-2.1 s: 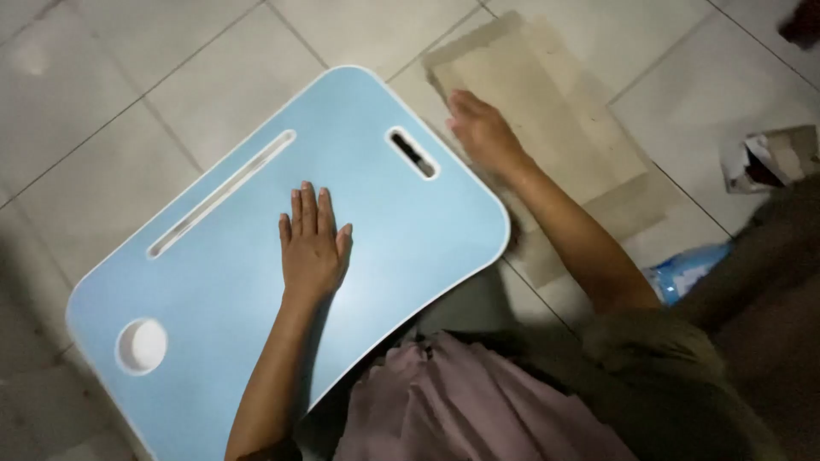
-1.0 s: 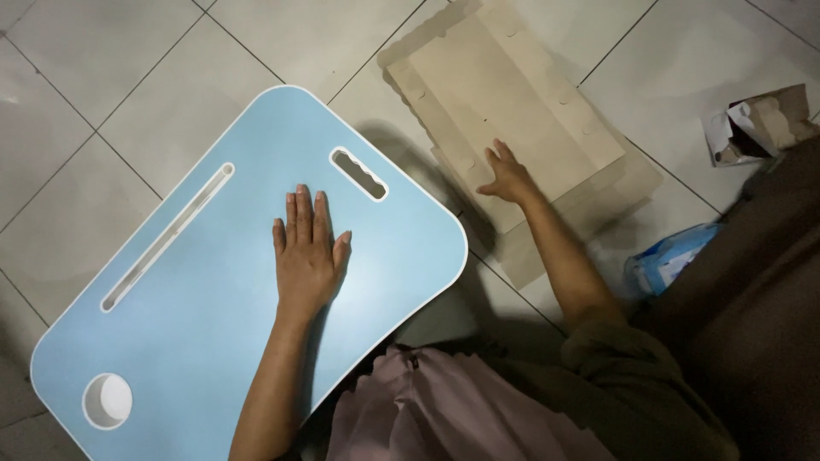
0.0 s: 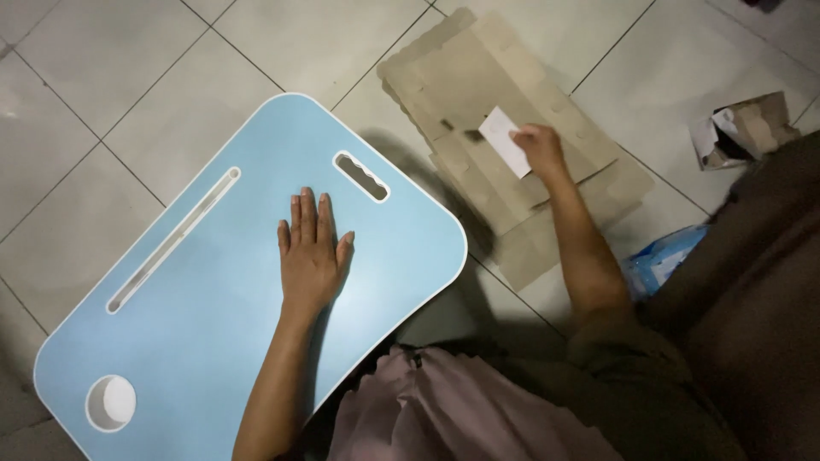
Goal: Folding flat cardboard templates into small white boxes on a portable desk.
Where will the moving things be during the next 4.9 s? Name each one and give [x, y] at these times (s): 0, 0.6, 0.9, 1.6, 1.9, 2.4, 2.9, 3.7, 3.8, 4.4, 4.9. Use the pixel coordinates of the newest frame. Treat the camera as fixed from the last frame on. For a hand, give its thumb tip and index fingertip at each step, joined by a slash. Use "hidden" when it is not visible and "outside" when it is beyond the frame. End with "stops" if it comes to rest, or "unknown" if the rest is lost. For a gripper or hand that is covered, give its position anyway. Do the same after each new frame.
brown and white cardboard box template: [493, 118] [291, 205] [242, 237] [248, 270] [235, 275] [237, 266] [241, 295] [238, 261] [233, 259] [235, 254] [244, 267]
left hand: [351, 233]/[324, 197] [221, 252]/[230, 214] [223, 297]/[176, 257] [322, 380]/[295, 351] [267, 344]/[254, 323] [353, 361]/[308, 312] [282, 397]/[277, 377] [291, 278]/[267, 251] [293, 279]/[267, 250] [290, 285]/[264, 253] [251, 271]/[223, 245]
right hand: [513, 139]/[513, 141] [263, 258]/[286, 260] [261, 315]/[241, 294] [402, 292]/[374, 284] [366, 262]/[358, 254] [363, 353]/[321, 300] [406, 272]/[380, 270] [292, 223]/[276, 205] [286, 264]/[269, 245] [215, 185]/[221, 171] [255, 219]/[256, 207]

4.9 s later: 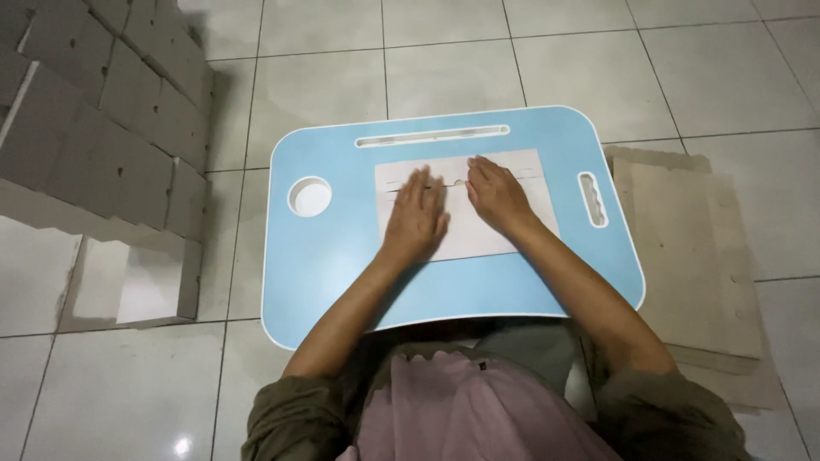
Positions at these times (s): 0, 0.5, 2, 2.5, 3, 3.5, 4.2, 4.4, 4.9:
left hand: [446, 212]/[440, 180] [426, 199]/[410, 171] [361, 187]/[341, 157] [433, 205]/[421, 176] [408, 206]/[408, 191] [439, 309]/[438, 283] [387, 286]/[388, 264] [380, 282]/[385, 286] [457, 306]/[467, 269]
right hand: [465, 182]/[469, 174] [471, 182]/[481, 157] [490, 181]/[502, 160] [466, 196]/[480, 175] [492, 193]/[505, 193] [468, 314]/[470, 279] [528, 274]/[521, 247] [547, 264]/[540, 269] [498, 276]/[502, 244]

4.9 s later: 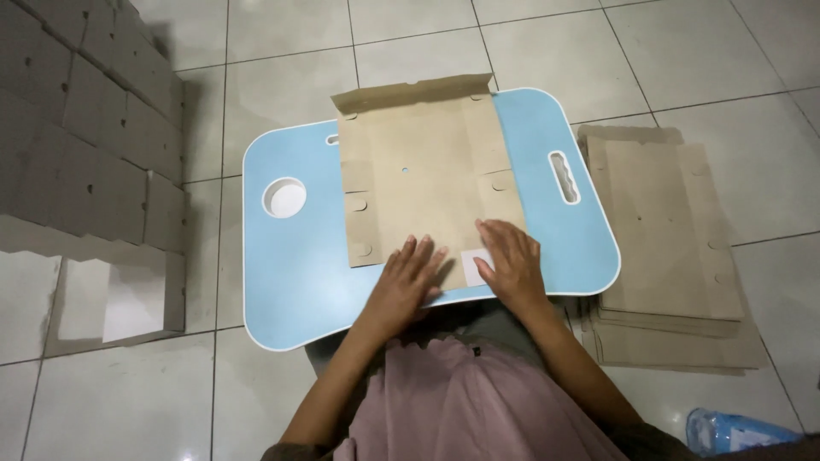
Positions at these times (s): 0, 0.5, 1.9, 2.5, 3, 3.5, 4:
brown and white cardboard box template: [429, 179] [433, 177] [424, 182] [431, 209] [425, 208] [433, 209] [435, 206]
left hand: [439, 289]/[445, 252] [472, 316]/[476, 256] [446, 202]/[443, 174] [458, 237]/[454, 205] [340, 159]/[329, 142] [388, 146]/[391, 142] [386, 147]/[377, 117]
right hand: [478, 257]/[478, 225] [524, 187]/[526, 163] [440, 195]/[448, 168] [465, 121]/[459, 101] [427, 145]/[426, 128] [442, 135]/[430, 123] [433, 132]/[448, 90]

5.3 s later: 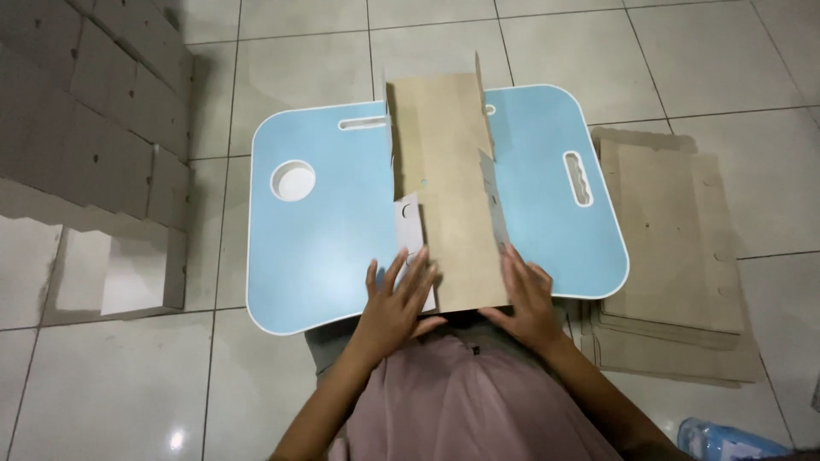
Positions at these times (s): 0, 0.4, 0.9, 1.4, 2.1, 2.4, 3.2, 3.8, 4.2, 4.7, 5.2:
brown and white cardboard box template: [446, 190] [441, 186] [433, 180] [421, 172] [408, 163] [409, 163] [452, 161] [466, 154] [461, 156] [456, 158] [455, 158]
left hand: [449, 322]/[439, 267] [406, 292]/[408, 271] [371, 259]/[367, 267] [462, 274]/[461, 258] [439, 248]/[439, 227] [443, 248]/[446, 229] [428, 230]/[429, 211] [429, 232]/[424, 204] [428, 231]/[421, 204] [443, 239]/[424, 208] [442, 241]/[423, 211]
right hand: [476, 308]/[502, 259] [499, 288]/[495, 281] [502, 244]/[511, 259] [473, 247]/[475, 261] [461, 235]/[455, 222] [465, 232]/[458, 222] [514, 213]/[524, 203] [469, 246]/[463, 226] [468, 242]/[463, 217] [456, 246]/[450, 225] [455, 245]/[449, 227]

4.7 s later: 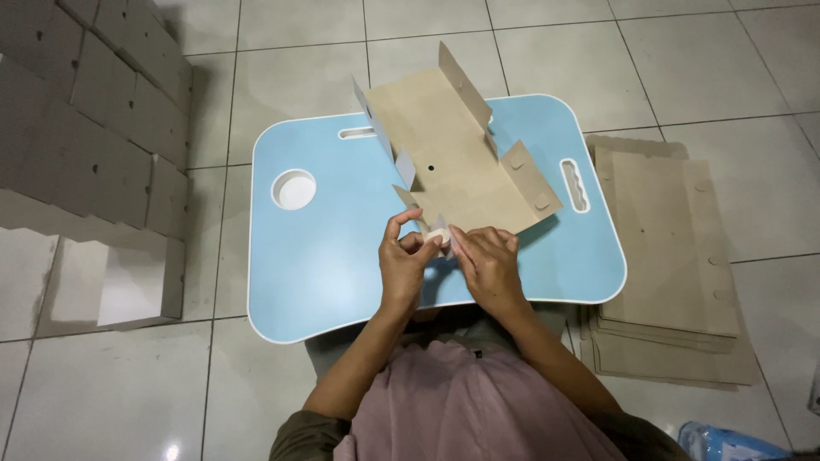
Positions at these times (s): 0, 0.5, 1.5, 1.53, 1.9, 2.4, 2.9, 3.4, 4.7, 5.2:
brown and white cardboard box template: [455, 160] [454, 160] [435, 165] [434, 164] [435, 155] [422, 153] [420, 151] [420, 151] [448, 157] [444, 159]
left hand: [443, 240]/[423, 210] [441, 242]/[423, 213] [394, 220]/[378, 198] [395, 209]/[380, 189] [464, 119]/[446, 127] [458, 165]/[459, 152] [463, 169]/[460, 157] [466, 176]/[466, 162] [393, 184]/[382, 168] [393, 182]/[386, 165]
right hand: [455, 247]/[450, 226] [454, 246]/[448, 228] [446, 236]/[441, 235] [464, 220]/[463, 219] [486, 163]/[496, 173] [480, 150]/[481, 156] [471, 161]/[473, 167] [472, 166]/[472, 175] [399, 179]/[399, 169] [413, 176]/[408, 163]

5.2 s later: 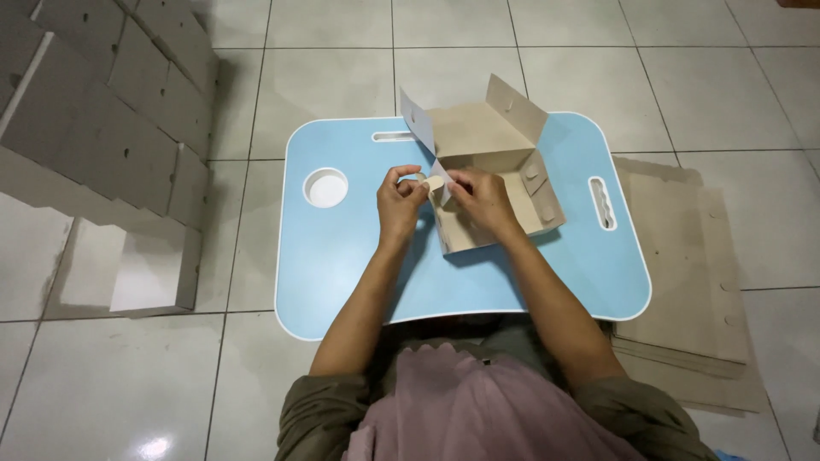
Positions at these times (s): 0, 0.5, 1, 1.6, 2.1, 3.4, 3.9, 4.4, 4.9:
brown and white cardboard box template: [483, 169] [484, 168] [462, 180] [457, 170] [465, 154] [448, 159] [446, 158] [436, 157] [448, 166]
left hand: [426, 188]/[420, 171] [431, 183]/[422, 177] [375, 159]/[375, 163] [401, 145]/[397, 147] [402, 137]/[397, 136] [490, 152]/[497, 140] [494, 158]/[499, 140] [479, 155]/[487, 135] [423, 150]/[415, 121]
right hand: [447, 183]/[443, 171] [448, 184]/[443, 169] [471, 166]/[463, 161] [497, 127]/[494, 123] [492, 130]/[549, 88] [521, 145]/[516, 149] [507, 151]/[512, 153] [509, 148]/[511, 149] [514, 148]/[527, 142]

